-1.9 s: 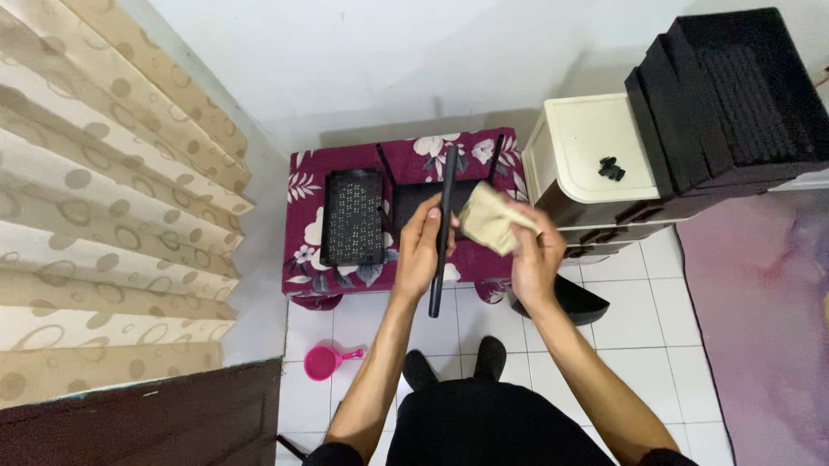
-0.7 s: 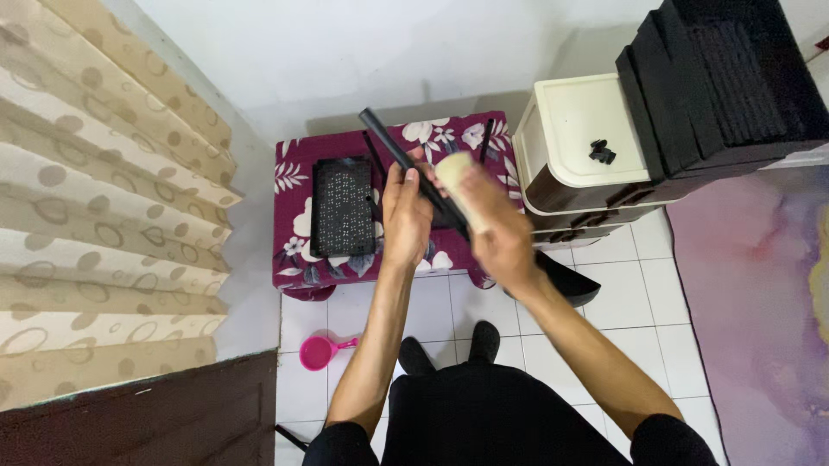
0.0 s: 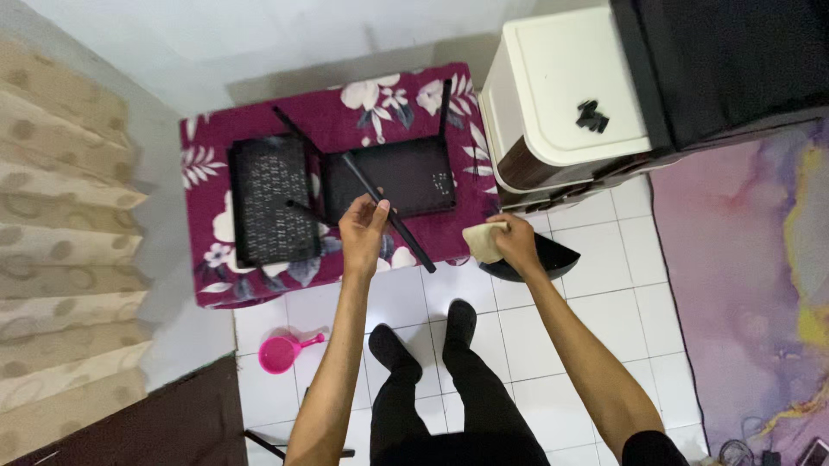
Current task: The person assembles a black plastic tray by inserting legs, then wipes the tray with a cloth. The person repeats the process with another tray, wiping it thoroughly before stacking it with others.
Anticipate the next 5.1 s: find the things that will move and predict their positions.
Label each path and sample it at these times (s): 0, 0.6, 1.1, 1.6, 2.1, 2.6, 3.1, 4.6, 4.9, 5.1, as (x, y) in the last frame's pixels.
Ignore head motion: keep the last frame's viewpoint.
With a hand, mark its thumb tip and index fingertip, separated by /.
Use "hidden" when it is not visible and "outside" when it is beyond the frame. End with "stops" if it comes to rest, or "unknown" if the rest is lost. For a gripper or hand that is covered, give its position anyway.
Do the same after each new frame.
black plastic leg tube: (389, 212) (393, 204) (372, 204) (372, 190) (348, 210) (343, 210) (349, 214) (480, 174) (469, 181) (465, 178)
pale yellow cloth: (483, 241) (463, 215) (490, 206) (462, 213) (458, 210) (459, 206) (454, 211) (462, 214) (490, 205) (489, 205)
black plastic tray with legs: (391, 179) (391, 179) (381, 180) (416, 146) (413, 156) (415, 159) (411, 161) (397, 177) (399, 182) (401, 183)
left hand: (385, 202)/(385, 195) (387, 202)/(383, 198) (375, 204)/(371, 195) (377, 206)/(375, 182) (376, 216)/(379, 196) (378, 211)/(381, 198) (396, 210)/(393, 204) (330, 212)/(328, 205) (334, 208)/(335, 204) (335, 211)/(335, 206)
right hand: (496, 230)/(491, 220) (454, 217)/(454, 190) (444, 216)/(444, 201) (432, 195)/(429, 172) (433, 210)/(422, 167) (430, 217)/(423, 167) (425, 215)/(423, 163) (459, 191)/(464, 185) (454, 196)/(458, 189) (451, 195)/(456, 189)

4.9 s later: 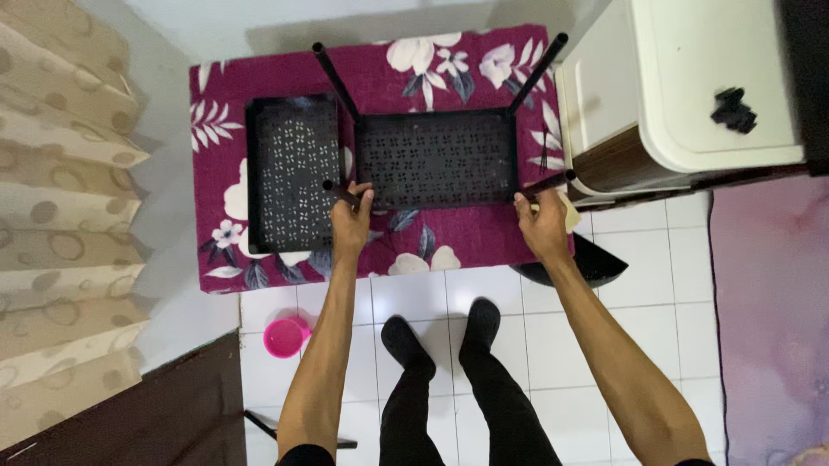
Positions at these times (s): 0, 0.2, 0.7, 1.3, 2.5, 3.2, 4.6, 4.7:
black plastic leg tube: (547, 183) (542, 177) (549, 165) (549, 165) (549, 165) hidden hidden hidden
pale yellow cloth: (565, 212) (562, 213) (545, 211) (526, 205) (549, 201) (577, 203) (571, 246) (578, 254)
black plastic tray with legs: (435, 159) (436, 161) (465, 146) stops
black perforated plastic tray: (295, 173) (295, 173) (295, 173) (294, 164) (443, 239) (550, 372) (535, 439) (555, 435)
left hand: (370, 192)/(369, 186) (368, 194)/(368, 187) (345, 220)/(336, 208) (270, 229)/(269, 226) (408, 293)/(370, 249) (465, 396)/(431, 319) (431, 454)/(390, 358) (443, 444)/(399, 354)
right hand: (518, 195)/(525, 186) (515, 193)/(521, 186) (523, 200)/(538, 201) (345, 213)/(351, 206) (571, 202)/(588, 181) (600, 267)/(638, 238) (619, 345)/(597, 323) (626, 361)/(618, 348)

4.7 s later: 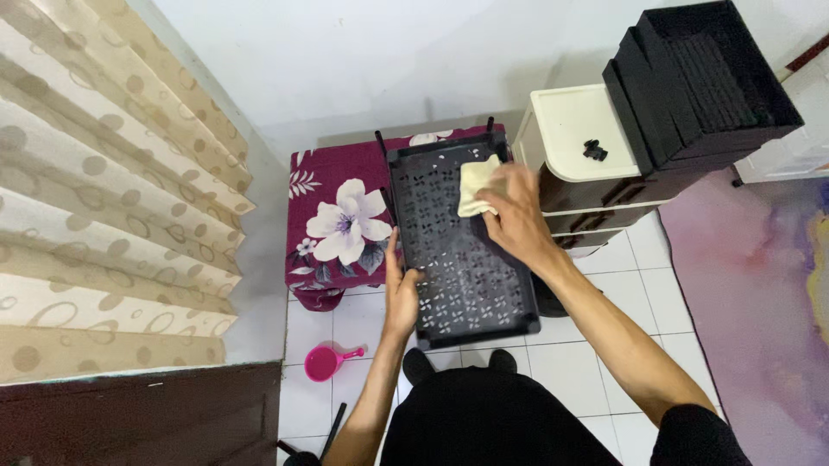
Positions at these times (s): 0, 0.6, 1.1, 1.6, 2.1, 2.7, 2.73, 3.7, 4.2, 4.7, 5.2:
pale yellow cloth: (479, 186) (467, 208) (505, 203) (514, 173) (505, 142) (459, 237) (464, 230) (458, 231) (502, 201) (486, 195) (476, 212)
black perforated plastic tray: (462, 241) (508, 261) (462, 182) (477, 171) (437, 151) (425, 138) (415, 136) (420, 132) (457, 136) (430, 145) (414, 147)
left hand: (417, 275)/(393, 226) (397, 207)/(375, 171) (367, 215)/(361, 200) (391, 243)/(376, 230) (400, 206)/(395, 193) (409, 209)/(393, 194) (408, 209)/(392, 194) (412, 207)/(389, 189) (412, 206)/(404, 194) (411, 220)/(399, 205) (406, 230)/(394, 212)
right hand: (493, 210)/(483, 197) (507, 207)/(479, 208) (516, 205)/(517, 187) (524, 166)/(530, 159) (516, 147)/(527, 146) (470, 254)/(447, 232) (474, 253)/(452, 230) (465, 248)/(454, 230) (510, 208)/(502, 191) (486, 225)/(486, 184) (480, 226)/(483, 204)

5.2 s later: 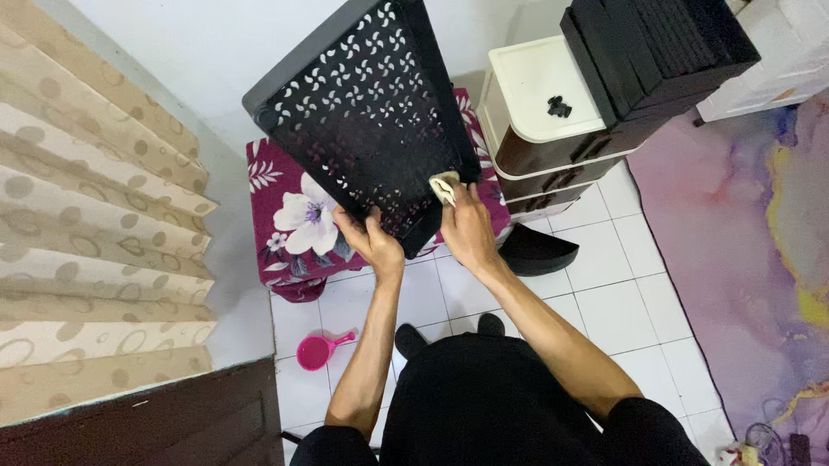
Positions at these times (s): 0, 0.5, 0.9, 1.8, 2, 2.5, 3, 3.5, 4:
pale yellow cloth: (446, 188) (462, 190) (437, 172) (455, 189) (460, 189) (403, 107) (399, 128) (434, 234) (420, 89)
black perforated plastic tray: (369, 127) (399, 137) (440, 168) (465, 158) (468, 156) (457, 161) (459, 156) (476, 131) (435, 151)
left hand: (372, 216)/(357, 199) (379, 202)/(334, 173) (402, 203)/(374, 168) (443, 196)/(422, 171) (440, 197)/(431, 183) (417, 142)/(429, 115) (398, 144)/(403, 105) (441, 250)/(440, 219) (425, 123)/(416, 59)
right hand: (449, 203)/(449, 179) (470, 218)/(455, 184) (452, 203)/(430, 176) (501, 184)/(531, 136) (506, 184)/(528, 138) (497, 184)/(516, 135) (507, 182)/(526, 138) (519, 159)/(543, 120) (491, 174)/(510, 134)

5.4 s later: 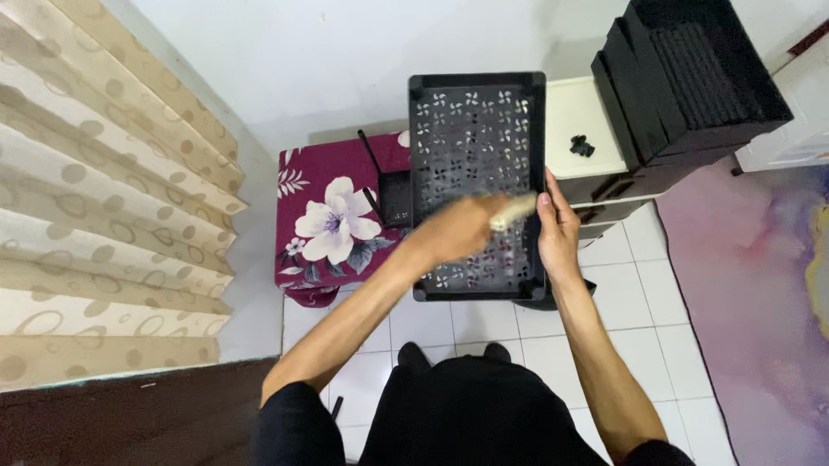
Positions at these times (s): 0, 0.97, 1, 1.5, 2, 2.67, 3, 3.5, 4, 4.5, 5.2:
pale yellow cloth: (513, 211) (457, 191) (457, 191) (470, 182) (491, 104) (492, 188) (516, 112) (461, 242) (544, 108) (490, 117) (480, 128)
black perforated plastic tray: (477, 186) (450, 175) (449, 176) (466, 172) (530, 190) (536, 208) (545, 197) (490, 157) (494, 183) (487, 205) (495, 217)
left hand: (484, 222)/(517, 194) (404, 212)/(375, 169) (405, 214)/(380, 172) (415, 201)/(400, 171) (460, 211)/(452, 178) (465, 213)/(463, 183) (471, 210)/(467, 178) (432, 181)/(422, 150) (442, 196)/(428, 162) (451, 217)/(434, 180) (448, 232)/(434, 192)
right hand: (541, 195)/(545, 169) (514, 186)/(523, 155) (511, 186)/(522, 155) (473, 199)/(503, 158) (478, 143)/(467, 111) (499, 206)/(482, 182) (503, 146)/(498, 99) (463, 273)/(444, 258) (539, 139)/(550, 98) (503, 139)/(492, 108) (498, 155)/(477, 122)

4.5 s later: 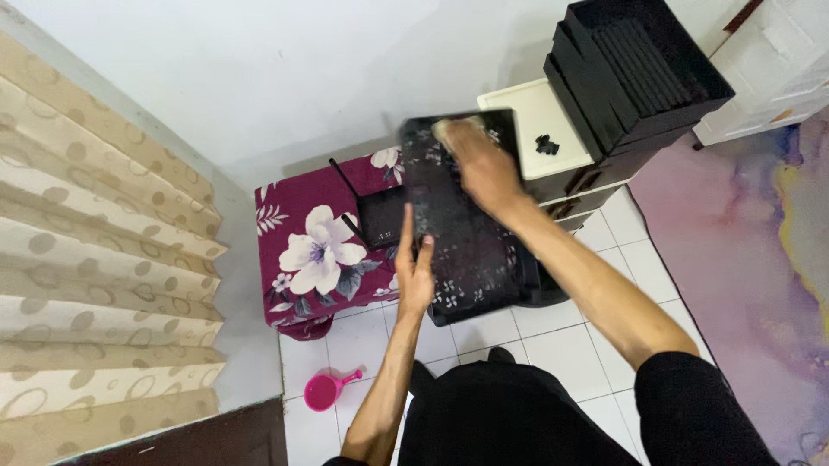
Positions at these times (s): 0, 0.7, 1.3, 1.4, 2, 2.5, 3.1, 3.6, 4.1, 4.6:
pale yellow cloth: (456, 131) (447, 143) (487, 180) (484, 203) (443, 223) (454, 219) (469, 227) (446, 219) (479, 175) (510, 175)
black perforated plastic tray: (466, 216) (476, 226) (447, 171) (415, 139) (419, 121) (429, 123) (431, 146) (400, 176) (463, 212) (443, 221)
left hand: (432, 233)/(411, 200) (432, 248)/(413, 211) (409, 214)/(386, 183) (388, 197)/(360, 170) (393, 196)/(363, 172) (392, 195)/(366, 171) (393, 202)/(368, 176) (379, 213)/(354, 191) (477, 251)/(438, 212) (395, 240)/(385, 214)
right hand: (472, 150)/(457, 122) (469, 166)/(444, 138) (499, 214)/(484, 177) (495, 226)/(478, 199) (450, 240)/(436, 226) (468, 223)/(452, 198) (488, 223)/(473, 205) (453, 250)/(435, 213) (454, 178)/(461, 156) (504, 168)/(496, 163)

